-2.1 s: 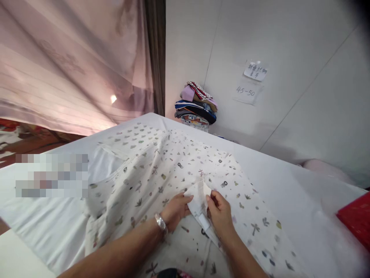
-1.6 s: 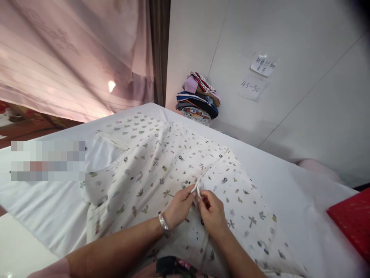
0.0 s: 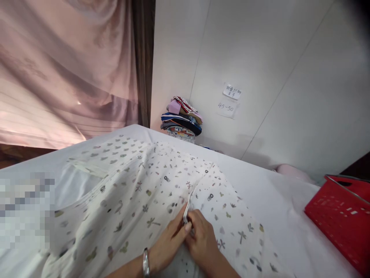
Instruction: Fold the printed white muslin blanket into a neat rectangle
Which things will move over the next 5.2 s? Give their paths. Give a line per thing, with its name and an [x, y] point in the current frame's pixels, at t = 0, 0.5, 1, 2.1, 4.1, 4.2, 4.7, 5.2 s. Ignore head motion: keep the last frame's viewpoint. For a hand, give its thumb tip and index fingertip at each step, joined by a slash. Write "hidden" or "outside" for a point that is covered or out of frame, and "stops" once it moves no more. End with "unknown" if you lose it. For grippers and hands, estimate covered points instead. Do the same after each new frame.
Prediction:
printed white muslin blanket: [172, 205] [172, 205] [173, 205] [173, 206] [198, 211] [200, 208] [214, 210] [202, 220]
right hand: [184, 228]/[184, 221] [189, 227]/[190, 227] [190, 226]/[187, 221] [214, 208]/[213, 212] outside outside outside outside

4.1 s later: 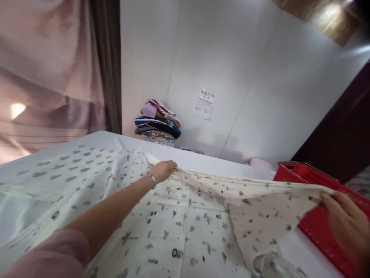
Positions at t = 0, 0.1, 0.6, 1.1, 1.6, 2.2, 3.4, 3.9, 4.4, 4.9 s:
printed white muslin blanket: [176, 216] [178, 213] [190, 212] [180, 224] [169, 246] [165, 237] [163, 238] [166, 231] [166, 231] [160, 250]
left hand: [176, 168]/[177, 169] [176, 165]/[176, 167] [176, 162]/[169, 170] [170, 178]/[166, 183] [166, 213]/[165, 216] [223, 225]/[224, 222] [215, 214]/[213, 219] [215, 214]/[210, 217] [215, 219]/[210, 223] [208, 231]/[215, 228]
right hand: [318, 193]/[316, 192] [318, 188]/[315, 188] [328, 180]/[327, 181] [308, 191]/[308, 192] [306, 206]/[303, 204] [325, 214]/[320, 210] [327, 218]/[324, 214] [322, 218]/[318, 216] [320, 213]/[317, 211] [333, 214]/[335, 212]

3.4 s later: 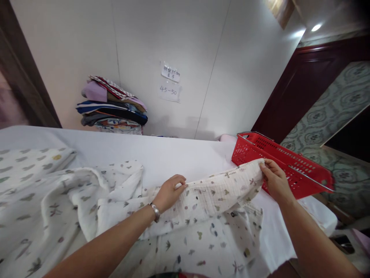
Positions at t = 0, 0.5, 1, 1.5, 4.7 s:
printed white muslin blanket: [136, 219] [138, 212] [138, 212] [134, 230] [190, 141]
left hand: [186, 185]/[185, 189] [185, 184]/[182, 188] [185, 189]/[182, 193] [179, 199]/[186, 196] [143, 141]/[141, 146]
right hand: [260, 164]/[259, 162] [258, 165]/[257, 165] [257, 162]/[256, 162] [264, 161]/[266, 160] [254, 143]/[254, 143]

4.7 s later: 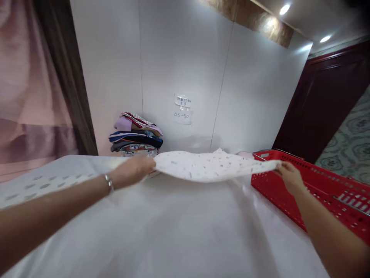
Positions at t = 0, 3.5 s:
printed white muslin blanket: [199, 165] [191, 225]
left hand: [153, 168]/[151, 173] outside
right hand: [276, 164]/[277, 164] outside/[183, 265]

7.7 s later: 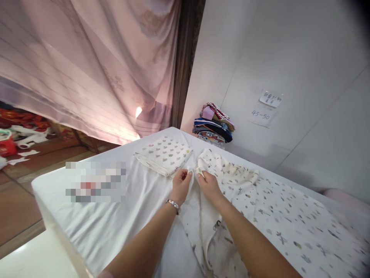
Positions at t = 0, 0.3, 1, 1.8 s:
left hand: [192, 173]/[191, 174] [193, 175]/[191, 177] [189, 172]/[190, 177] [149, 147]/[150, 153]
right hand: [199, 174]/[200, 181] [196, 175]/[195, 175] [193, 180]/[187, 173] [232, 220]/[226, 220]

